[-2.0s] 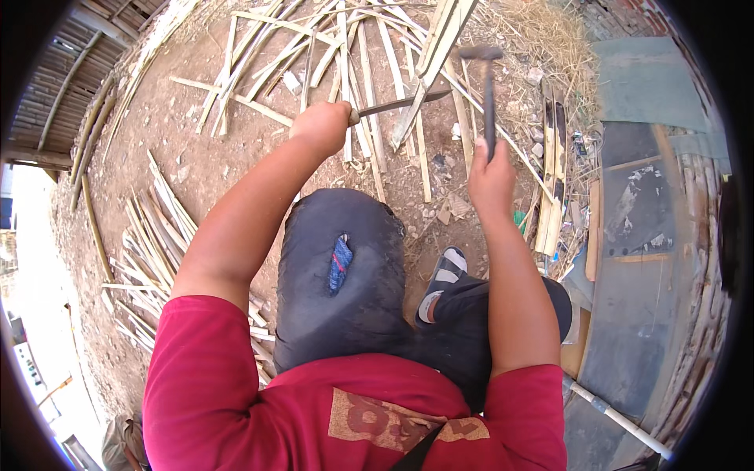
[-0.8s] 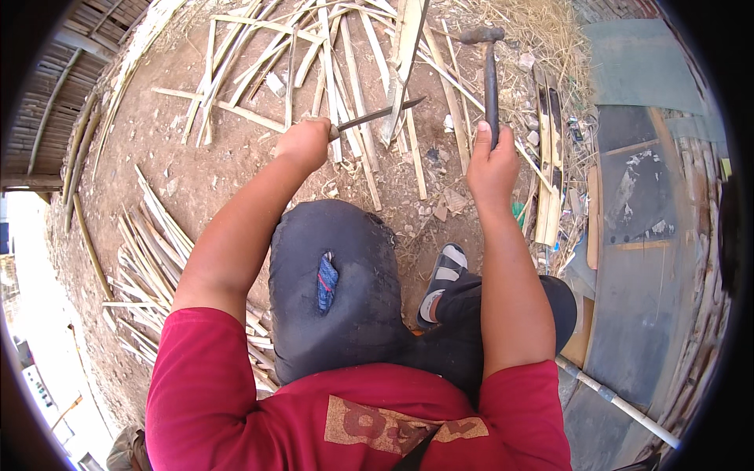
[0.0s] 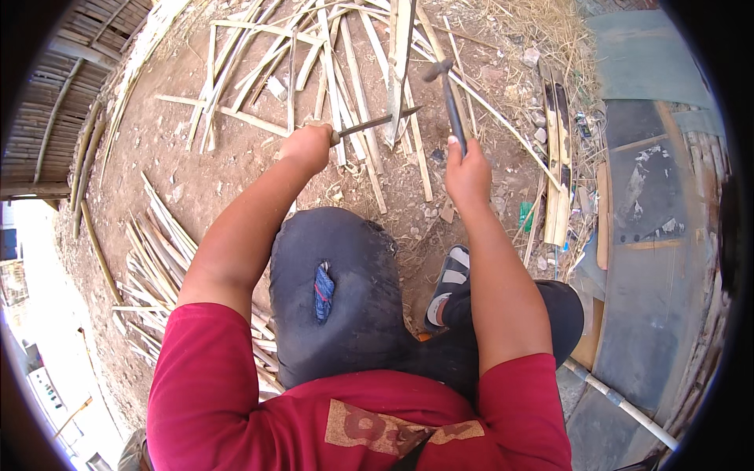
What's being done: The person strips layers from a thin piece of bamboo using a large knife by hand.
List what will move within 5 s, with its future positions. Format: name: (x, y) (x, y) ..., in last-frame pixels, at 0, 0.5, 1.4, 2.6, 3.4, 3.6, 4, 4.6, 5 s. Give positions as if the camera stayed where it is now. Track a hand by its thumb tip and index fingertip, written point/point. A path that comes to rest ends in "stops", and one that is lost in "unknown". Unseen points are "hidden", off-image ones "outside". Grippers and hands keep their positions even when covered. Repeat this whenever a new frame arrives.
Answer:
large knife with wooden handle: (365, 125) (362, 125) (362, 131) (361, 140) (362, 145) (364, 149) (358, 152) (356, 160) (353, 159)
dark metal hammer: (451, 106) (461, 93) (456, 98) (418, 143) (444, 119) (434, 140) (420, 148) (431, 130) (449, 148)
long pale bamboo strip: (401, 65) (391, 70) (389, 78) (396, 80) (411, 91) (414, 91) (410, 91) (402, 98) (413, 97)
left hand: (323, 144)/(324, 140) (324, 144)/(324, 142) (323, 149)/(325, 146) (325, 153)/(325, 150) (327, 158)/(329, 156) (328, 161)/(330, 161) (325, 164)/(326, 163) (324, 176)/(321, 174) (316, 179)/(317, 174)
right hand: (451, 136)/(458, 144) (462, 130)/(470, 143) (451, 131)/(459, 141) (423, 166)/(433, 172) (435, 149)/(440, 158) (435, 163)/(439, 173) (429, 169)/(435, 177) (428, 157)/(433, 167) (444, 167)/(442, 180)

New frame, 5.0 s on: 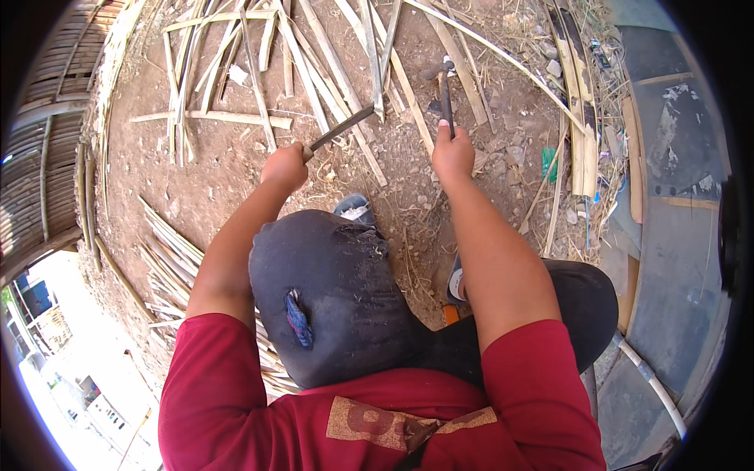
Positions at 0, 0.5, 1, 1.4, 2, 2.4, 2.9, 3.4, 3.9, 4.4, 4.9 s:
large knife with wooden handle: (337, 131) (332, 143) (392, 90) (514, 39) (532, 89) (526, 83) (534, 39) outside hidden hidden (678, 65)
dark metal hammer: (445, 99) (481, 138) (472, 160) stops
long pale bamboo strip: (373, 53) (394, 38) (394, 38) (394, 38) (391, 21) (385, 10) outside (331, 23) hidden hidden hidden
left hand: (300, 164)/(301, 157) (301, 186)/(295, 180) (366, 152)/(363, 126) (444, 37)/(412, 40) (399, 136)/(388, 127) (382, 116)/(372, 107) (329, 65)/(328, 67) (200, 80)/(183, 20) unknown
right hand: (442, 122)/(444, 137) (478, 145)/(478, 158) (357, 105)/(349, 126) (497, 67)/(507, 83) (560, 136)/(578, 120) (558, 138)/(564, 137) (559, 105)/(568, 107) (505, 91)/(500, 42) (610, 123)/(601, 66) (663, 161)/(665, 118) (676, 183)/(683, 148)

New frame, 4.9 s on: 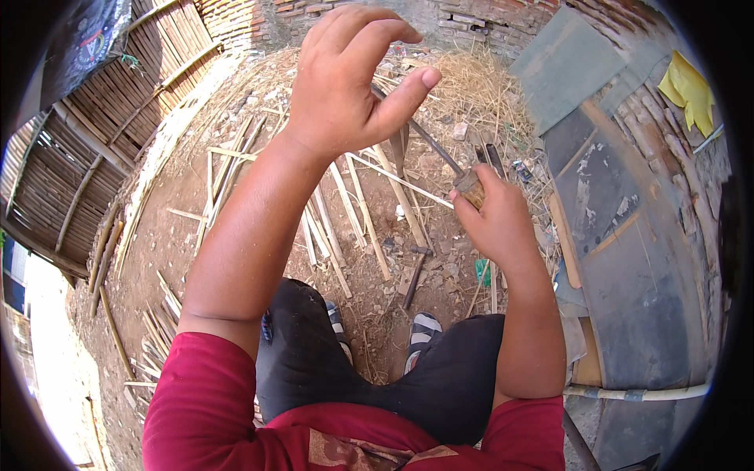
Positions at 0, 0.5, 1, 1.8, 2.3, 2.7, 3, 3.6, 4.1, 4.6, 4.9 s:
large knife with wooden handle: (434, 145) (430, 147) (454, 109) (476, 105) (509, 99) (479, 73) (476, 73) (467, 127) (443, 224) (451, 218) (466, 215)
long pale bamboo strip: (398, 144) (409, 130) (428, 123) (453, 121) (435, 135) (407, 142) (388, 144) (380, 174) (390, 243) (361, 346) (364, 349)
split bamboo slat: hidden hidden hidden hidden (444, 123) (423, 151) (406, 152) (396, 177) (469, 195) (449, 225) (438, 242)
left hand: (430, 76)/(408, 30) (422, 47)/(423, 48) (420, 150)/(410, 127) (437, 134)/(427, 135) (431, 114)/(417, 113) (330, 156)/(321, 144) (286, 144)/(283, 136) (448, 8)/(430, 18) (203, 43)/(243, 14) (389, 342)/(357, 305) (387, 361)/(365, 331)
right hand: (456, 198)/(471, 181) (459, 198)/(471, 177) (470, 181)/(485, 174) (482, 174)/(498, 168) (499, 155)/(510, 157) (491, 131)/(521, 139) (501, 130)/(536, 133) (503, 206)/(542, 210) (460, 263)/(483, 250) (460, 260)/(485, 253) (477, 260)/(495, 261)

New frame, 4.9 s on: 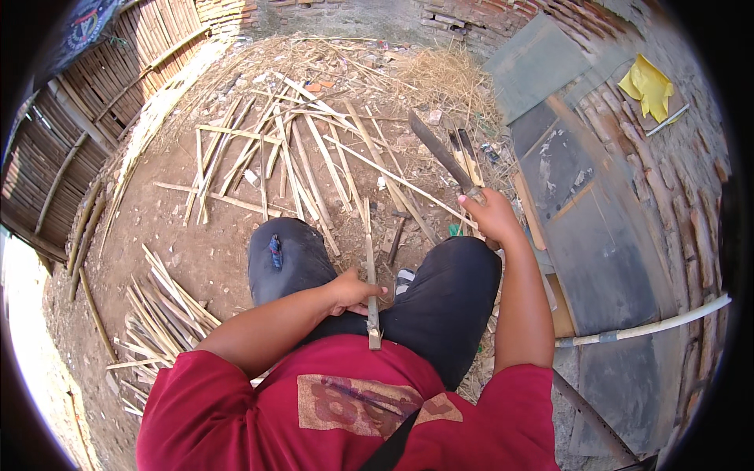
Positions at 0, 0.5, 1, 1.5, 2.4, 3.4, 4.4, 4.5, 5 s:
large knife with wooden handle: (451, 166) (462, 126) (342, 172) (359, 152) (348, 170) (368, 150) (388, 123) (389, 122) (414, 119)
long pale bamboo strip: (371, 273) (359, 165) (352, 129) (360, 142) (357, 150) (347, 161) (357, 205) (356, 205) (361, 209)
split bamboo slat: (431, 187) (417, 207) stops
left hand: (388, 289)/(364, 272) (345, 234)/(344, 207) (294, 238)/(280, 239) (287, 235)/(275, 230) (287, 242)/(278, 244) (270, 277)/(249, 266) (280, 303)/(257, 278) (280, 305)/(256, 277) (280, 302)/(263, 308)
right hand: (461, 199)/(474, 204) (470, 173)/(480, 169) (397, 190)/(400, 173) (404, 184)/(414, 170) (402, 192)/(408, 180) (405, 181)/(413, 166) (395, 183)/(400, 180) (394, 180)/(398, 178) (416, 164)/(427, 158)

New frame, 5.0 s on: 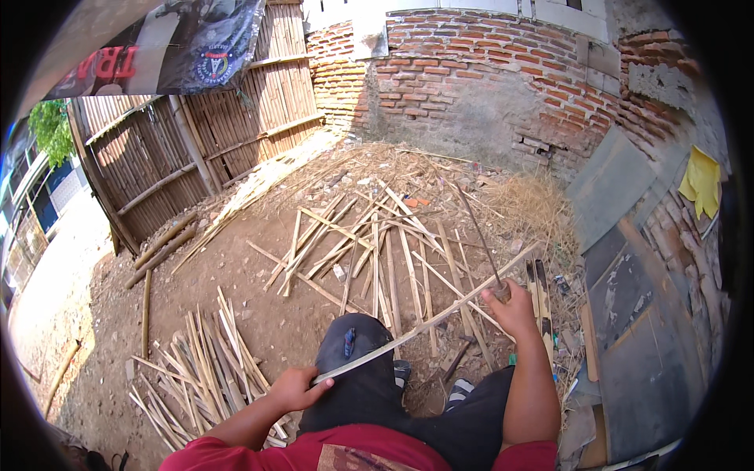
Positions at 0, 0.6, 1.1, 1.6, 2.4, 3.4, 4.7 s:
large knife with wooden handle: (487, 252) (509, 33) (467, 242) (446, 282) (422, 298) (460, 273) (428, 298)
long pale bamboo strip: (426, 325) (430, 313) (415, 295) (413, 301) (408, 308) (408, 319) (410, 314)
left hand: (331, 383)/(314, 383) (326, 376)/(313, 383) (322, 372)/(310, 381) (319, 379)/(304, 388) (319, 383)/(303, 387) (310, 389)/(294, 394) (316, 388)/(301, 392)
right hand: (482, 292)/(493, 288) (493, 93)/(512, 105) (482, 279)/(497, 269) (473, 313)/(482, 299) (461, 324)/(464, 309) (480, 308)/(485, 293) (464, 320)/(469, 306)

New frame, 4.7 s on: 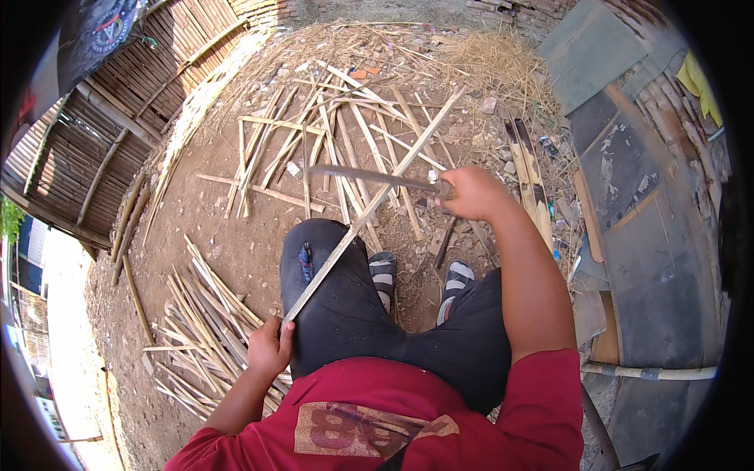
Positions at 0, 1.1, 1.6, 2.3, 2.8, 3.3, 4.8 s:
large knife with wooden handle: (391, 180) (379, 197) (458, 131) (381, 199) (379, 166) (382, 153) (405, 126)
long pale bamboo strip: (375, 204) (381, 206) (377, 210) (378, 209) (246, 164) (333, 161) (383, 164)
left hand: (291, 324)/(279, 332) (292, 323)/(279, 323) (290, 324)/(277, 327) (289, 326)/(277, 328) (241, 290)/(248, 309) (266, 303)/(258, 313) (267, 308)/(258, 311)
right hand: (443, 201)/(446, 182) (438, 205)/(443, 192) (471, 179)/(475, 165) (447, 205)/(448, 185) (438, 192)/(442, 175) (430, 193)/(439, 174) (459, 165)/(467, 150)

